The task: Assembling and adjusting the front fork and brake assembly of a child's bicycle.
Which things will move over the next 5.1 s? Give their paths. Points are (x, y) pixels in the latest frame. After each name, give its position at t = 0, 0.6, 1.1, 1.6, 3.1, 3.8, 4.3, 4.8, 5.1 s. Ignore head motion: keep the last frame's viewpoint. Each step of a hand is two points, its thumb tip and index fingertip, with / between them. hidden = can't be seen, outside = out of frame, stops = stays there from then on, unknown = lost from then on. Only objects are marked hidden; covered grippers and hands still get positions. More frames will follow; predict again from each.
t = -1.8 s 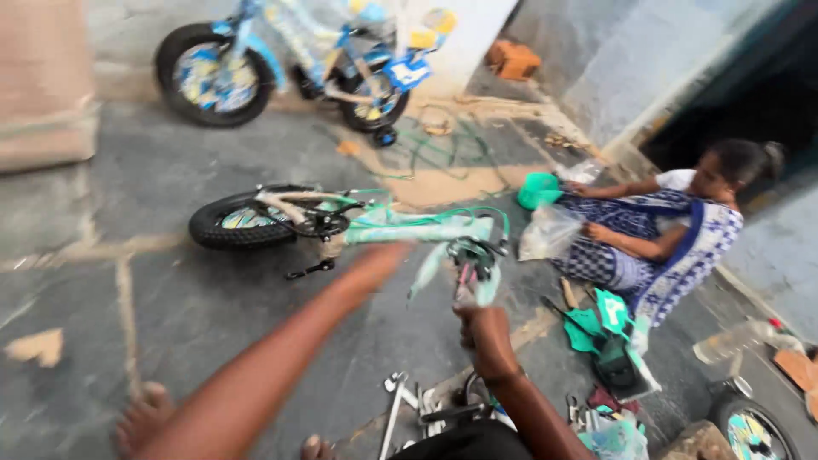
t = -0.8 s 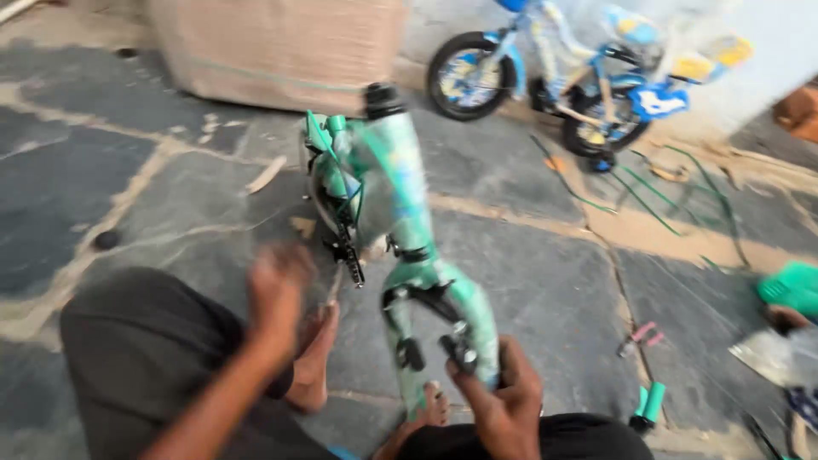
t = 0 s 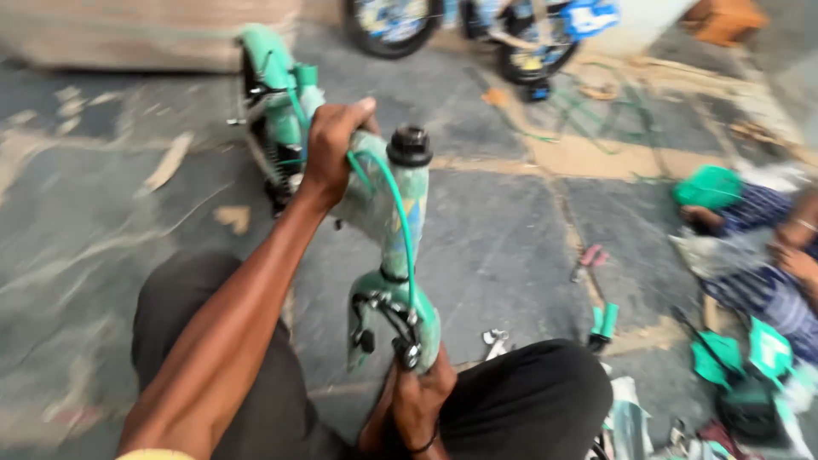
green child's bicycle frame with fork: (371, 192) (383, 174) (331, 240) (365, 210) hidden hidden (361, 327) (353, 261) (348, 266)
black brake caliper: (386, 322) (366, 337) (331, 370) (358, 313) hidden hidden (368, 367) (377, 370) (371, 372)
small silver wrench: hidden hidden hidden hidden hidden hidden (548, 458) (644, 431) (451, 332)
green brake cable: (401, 217) (361, 268) (315, 380) (362, 282) hidden hidden (337, 378) (330, 359) (325, 366)
left hand: (363, 104)/(367, 122) (392, 199)/(411, 196) (344, 311)/(330, 264) (358, 236)/(357, 209) unknown
right hand: (404, 342)/(411, 321) (383, 350)/(381, 337) (357, 374)/(349, 346) (388, 285)/(385, 276) (563, 443)/(557, 444) (525, 442)/(531, 442) (542, 445)/(544, 452) (607, 449)/(618, 436) (487, 349)/(483, 336)

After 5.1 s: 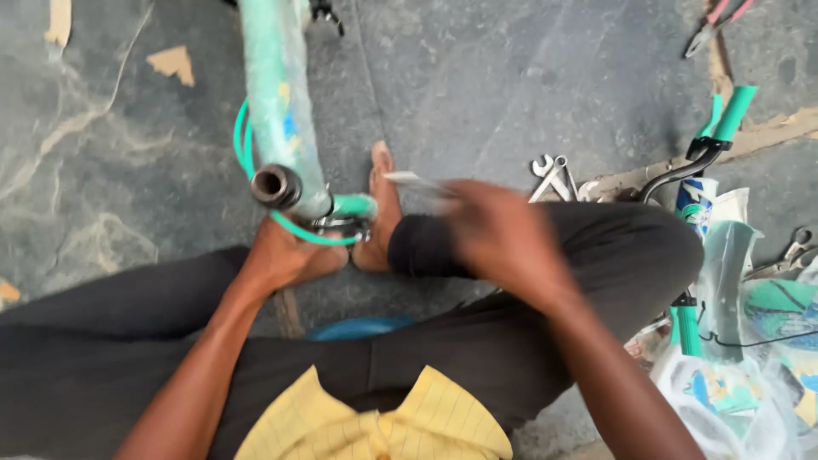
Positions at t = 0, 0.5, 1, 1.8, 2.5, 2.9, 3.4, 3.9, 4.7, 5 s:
green child's bicycle frame with fork: (279, 96) (274, 110) (272, 114) (284, 95) (281, 56) (290, 64) (295, 94) stops
black brake caliper: (340, 227) (336, 240) (341, 241) (350, 235) (335, 226) (343, 231) (351, 235) (350, 238) stops
small silver wrench: (415, 184) hidden hidden (373, 115) (393, 175) (379, 143) (348, 181) (339, 165) stops
green brake cable: (281, 222) (269, 250) (281, 262) (285, 238) (313, 183) (306, 202) (285, 223) stops
left hand: (338, 237)/(332, 216) (335, 253)/(328, 233) (334, 248)/(327, 224) (302, 175)/(305, 163) (293, 162)/(304, 163) (304, 169)/(320, 166) (284, 188)/(288, 186) (319, 230)/(329, 219) (319, 230)/(332, 220) (326, 233)/(331, 226)
right hand: (462, 208)/(463, 189) (368, 232)/(357, 193) (377, 206)/(359, 192) (368, 136)/(373, 135) (371, 144)/(370, 145) (365, 154)/(365, 170) (342, 182)/(344, 191) (341, 193)/(340, 196) (341, 192)/(341, 195) (341, 196)/(333, 195)

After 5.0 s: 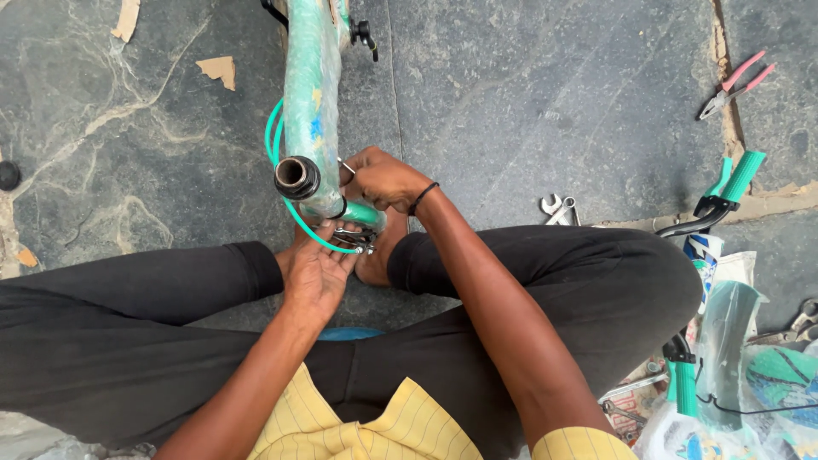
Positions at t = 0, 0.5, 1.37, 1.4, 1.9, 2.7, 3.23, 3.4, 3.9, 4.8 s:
black brake caliper: (351, 238) (352, 238) (352, 299) (352, 300) (364, 288) (363, 287) (363, 288) (362, 288) (359, 272) (311, 356)
small silver wrench: (346, 167) (347, 167) (390, 192) (385, 204) (414, 250) (418, 251) (410, 253) (401, 262) (364, 301) (441, 296)
green brake cable: (289, 208) (289, 208) (301, 215) (300, 217) (291, 222) (296, 226) (294, 227) (295, 228) (280, 231) (264, 228)
left hand: (328, 226)/(333, 221) (326, 224)/(336, 220) (333, 267)/(346, 272) (335, 267)/(347, 274) (348, 254)/(365, 265) (343, 253)/(368, 270) (344, 253)/(369, 266) (343, 253)/(368, 266) (336, 265)/(362, 256) (291, 408)/(372, 344)
right hand: (345, 193)/(338, 192) (345, 194)/(337, 192) (373, 202)/(379, 197) (374, 218)/(378, 211) (391, 263)/(391, 258) (391, 264)/(393, 262) (418, 265)/(409, 261) (427, 261)/(409, 244) (349, 306)/(352, 280) (447, 306)/(459, 308)

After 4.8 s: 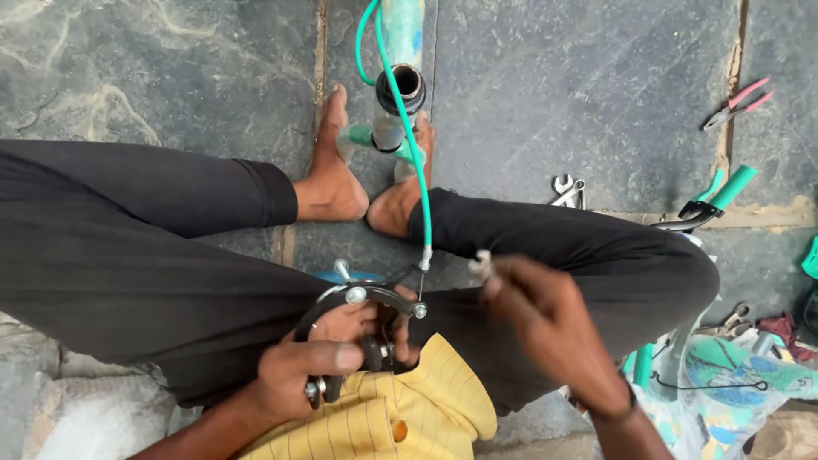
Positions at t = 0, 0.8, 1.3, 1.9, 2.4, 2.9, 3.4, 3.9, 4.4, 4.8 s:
black brake caliper: (355, 304) (353, 302) (366, 306) (374, 299) (373, 300) (366, 304) (355, 303) (161, 384) (404, 304) (503, 266)
small silver wrench: (482, 267) (417, 306) (443, 302) (419, 349) (434, 330) (457, 322) (469, 233) (348, 203) (575, 288) (531, 340)
green brake cable: (412, 141) (410, 146) (429, 158) (428, 152) (417, 147) (406, 150) (396, 160) (338, 144) (399, 151) (399, 151)
left hand: (340, 355)/(413, 302) (335, 326)/(395, 298) (328, 305)/(399, 318) (335, 304)/(410, 319) (337, 309)/(407, 317) (328, 309)/(404, 324) (332, 317)/(393, 315) (147, 388)/(172, 389) outside/(435, 223) (511, 388)/(535, 200)
right hand: (491, 278)/(495, 282) (431, 313)/(424, 316) (425, 331)/(436, 310) (447, 334)/(430, 295) (419, 322)/(437, 303) (419, 319)/(425, 312) (427, 255)/(430, 237) (326, 219)/(344, 247) (555, 279)/(551, 251) (563, 306)/(581, 258)

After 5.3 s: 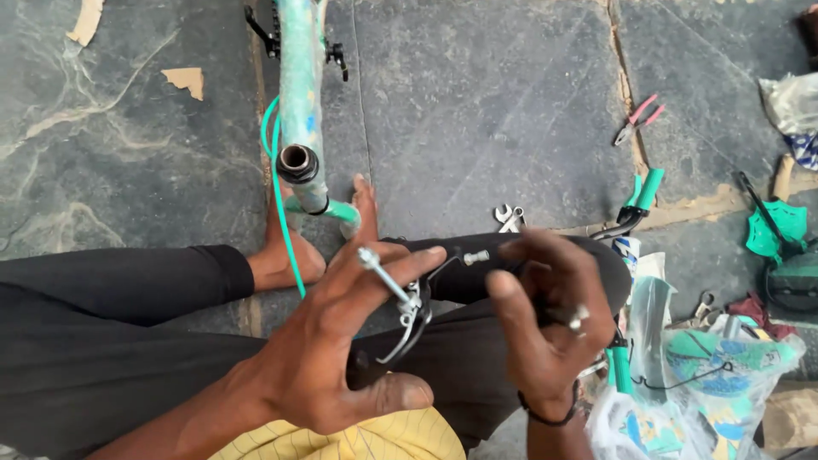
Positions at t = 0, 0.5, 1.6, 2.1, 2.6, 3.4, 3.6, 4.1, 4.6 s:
black brake caliper: (414, 304) (415, 308) (407, 336) (410, 337) (405, 334) (415, 323) (435, 311) (434, 307) (445, 313)
small silver wrench: (576, 319) (490, 322) (473, 318) (482, 301) (516, 306) (514, 304) (525, 324) (478, 375) (508, 375)
left hand: (421, 403)/(428, 254) (424, 392)/(414, 267) (409, 403)/(401, 284) (414, 410)/(406, 291) (418, 410)/(406, 289) (423, 411)/(424, 289) (428, 377)/(442, 286) (424, 274)/(408, 295) (430, 297)/(419, 316)
right hand: (507, 268)/(509, 250) (467, 274)/(472, 261) (461, 280)/(460, 286) (462, 269)/(471, 297) (474, 272)/(465, 298) (485, 273)/(478, 294) (471, 295)/(461, 277) (446, 329)/(459, 296) (458, 319)/(470, 306)

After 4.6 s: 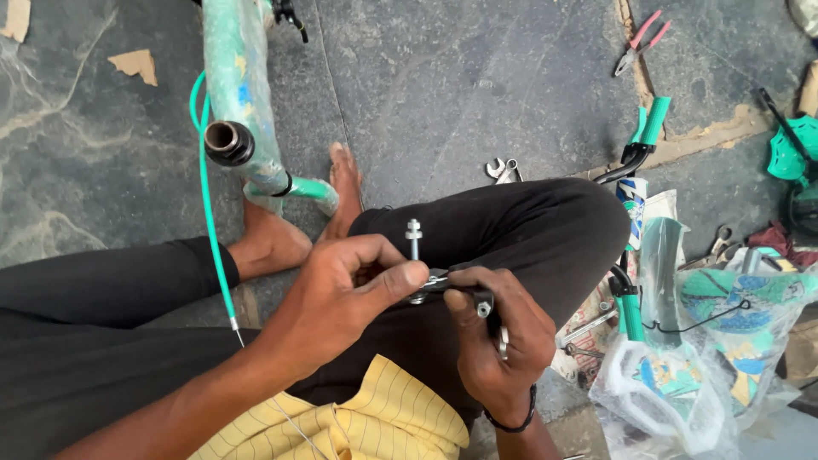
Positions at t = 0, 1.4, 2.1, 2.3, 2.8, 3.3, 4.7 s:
black brake caliper: (432, 284) (388, 333) (387, 346) (384, 347) (389, 348) stops
small silver wrench: (504, 342) (461, 311) (442, 328) (441, 338) (446, 330) (445, 325) (435, 327)
left hand: (414, 268)/(409, 289) (372, 325)/(397, 317) (375, 338)/(396, 338) (374, 340)/(394, 340) (377, 339)/(401, 340) (376, 341)/(406, 337) (382, 345)/(402, 344)
right hand: (445, 288)/(458, 274) (422, 317)/(420, 322) (407, 338)/(413, 353) (406, 341)/(415, 350) (412, 344)/(420, 350) (411, 349)/(420, 357) (402, 349)/(410, 359)

